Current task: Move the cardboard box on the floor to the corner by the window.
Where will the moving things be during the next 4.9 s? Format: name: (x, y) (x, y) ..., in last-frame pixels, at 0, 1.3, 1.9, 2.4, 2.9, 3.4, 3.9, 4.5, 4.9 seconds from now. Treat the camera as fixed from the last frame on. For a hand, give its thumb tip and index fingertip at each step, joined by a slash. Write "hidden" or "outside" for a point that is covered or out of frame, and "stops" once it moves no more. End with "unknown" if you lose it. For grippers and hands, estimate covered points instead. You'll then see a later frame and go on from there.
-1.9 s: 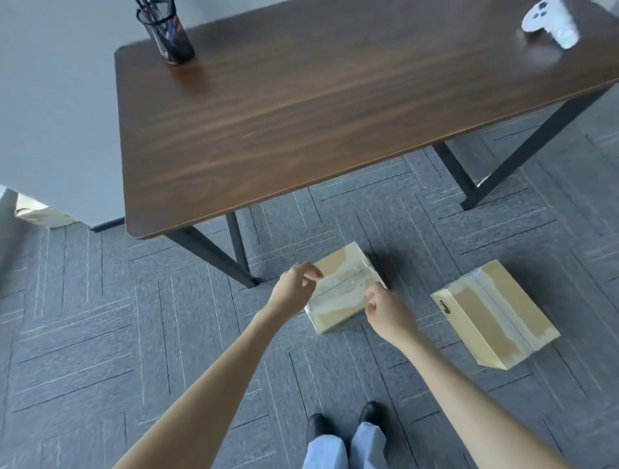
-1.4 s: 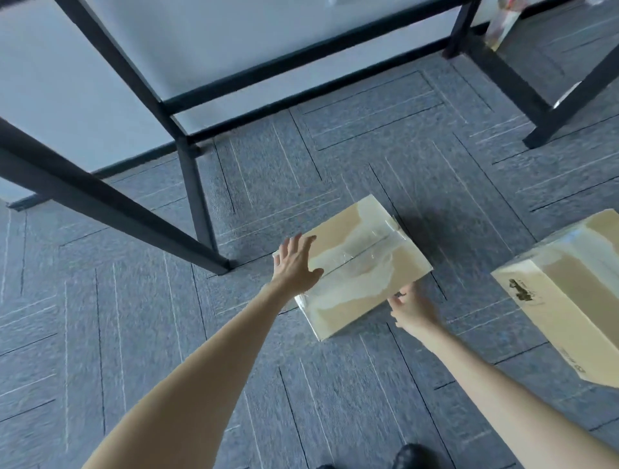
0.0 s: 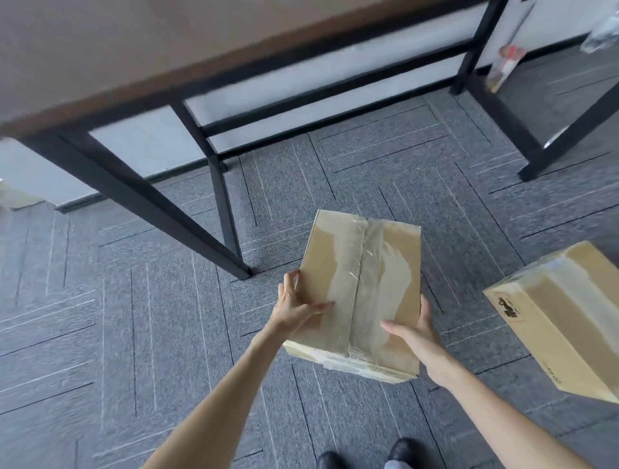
cardboard box with wrinkled clear tape: (360, 290) hidden hidden hidden hidden hidden hidden outside outside

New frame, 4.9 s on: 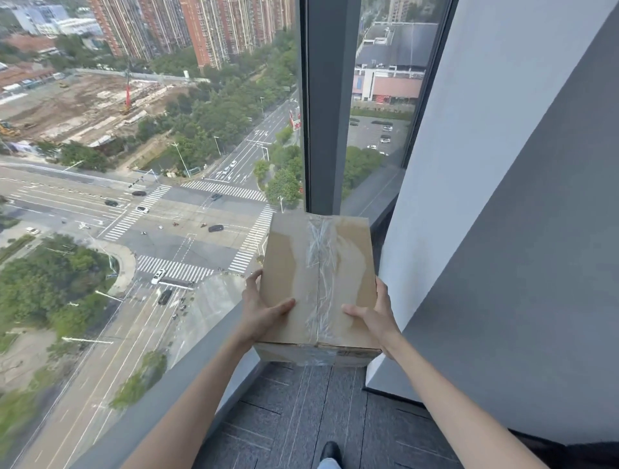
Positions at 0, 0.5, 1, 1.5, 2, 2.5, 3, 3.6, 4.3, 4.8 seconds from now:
cardboard box with wrinkled clear tape: (319, 284) (337, 289) (346, 299) (353, 302) (355, 312) (354, 312) (357, 301) (355, 306) (355, 309) (345, 316)
left hand: (296, 300)/(266, 269) (320, 288)/(301, 272) (331, 298)/(318, 283) (339, 304)/(327, 289) (334, 324)/(327, 301) (330, 332)/(325, 309) (334, 321)/(329, 301) (333, 327)/(328, 306) (329, 332)/(326, 309) (333, 310)/(335, 301)
right hand: (340, 306)/(371, 275) (348, 297)/(371, 281) (354, 312)/(374, 298) (361, 314)/(379, 303) (367, 330)/(379, 312) (364, 343)/(378, 336) (367, 333)/(380, 324) (368, 340)/(382, 329) (366, 345)/(379, 335) (358, 319)/(361, 311)

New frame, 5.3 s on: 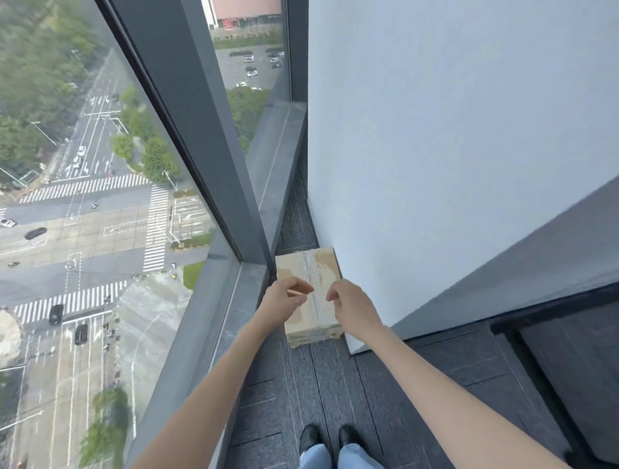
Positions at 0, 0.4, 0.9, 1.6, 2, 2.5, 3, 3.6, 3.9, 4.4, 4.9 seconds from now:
left hand: (303, 298)/(312, 292) (365, 347)/(377, 343) outside outside outside outside outside unknown
right hand: (343, 300)/(329, 300) (425, 355)/(399, 355) outside outside outside outside outside outside outside outside outside

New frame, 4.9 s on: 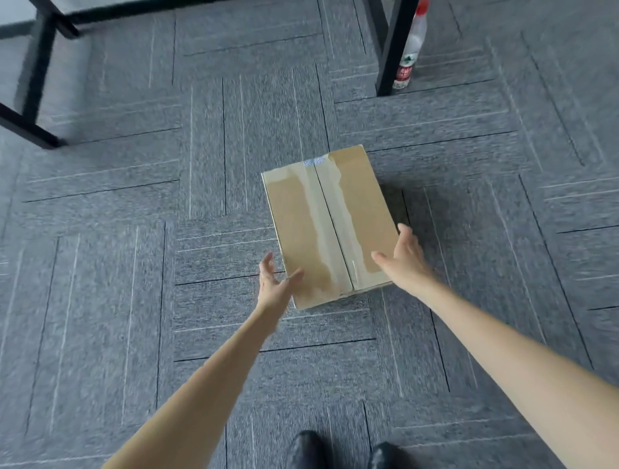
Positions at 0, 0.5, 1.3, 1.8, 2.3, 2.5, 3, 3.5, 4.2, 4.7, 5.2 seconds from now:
cardboard box with blue-patterned tape end: (331, 225) (331, 225) outside hidden hidden hidden hidden hidden hidden hidden hidden
left hand: (306, 270)/(274, 251) (319, 260)/(279, 239) unknown

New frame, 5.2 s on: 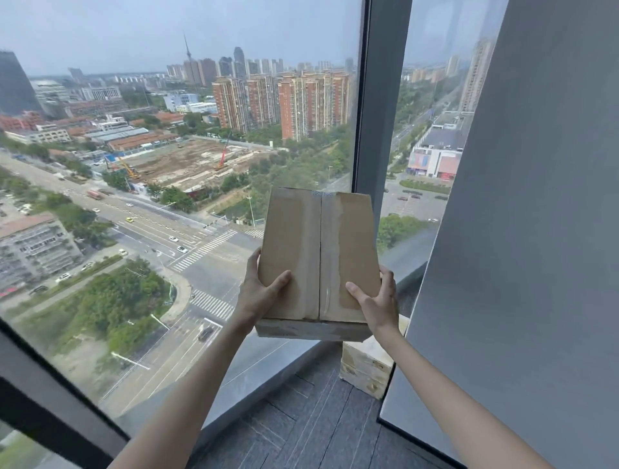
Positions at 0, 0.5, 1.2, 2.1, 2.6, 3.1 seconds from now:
cardboard box with blue-patterned tape end: (319, 259) (348, 242) (368, 282) (381, 307) (382, 310) (381, 313)
left hand: (292, 271)/(265, 245) (329, 246)/(315, 232) (353, 283)/(344, 273) (365, 308)/(359, 298) (365, 312)/(360, 301) (364, 315)/(359, 304)
right hand: (348, 282)/(373, 266) (367, 259)/(387, 251) (378, 298)/(398, 296) (392, 326)/(408, 321) (391, 331)/(404, 322) (392, 334)/(403, 324)

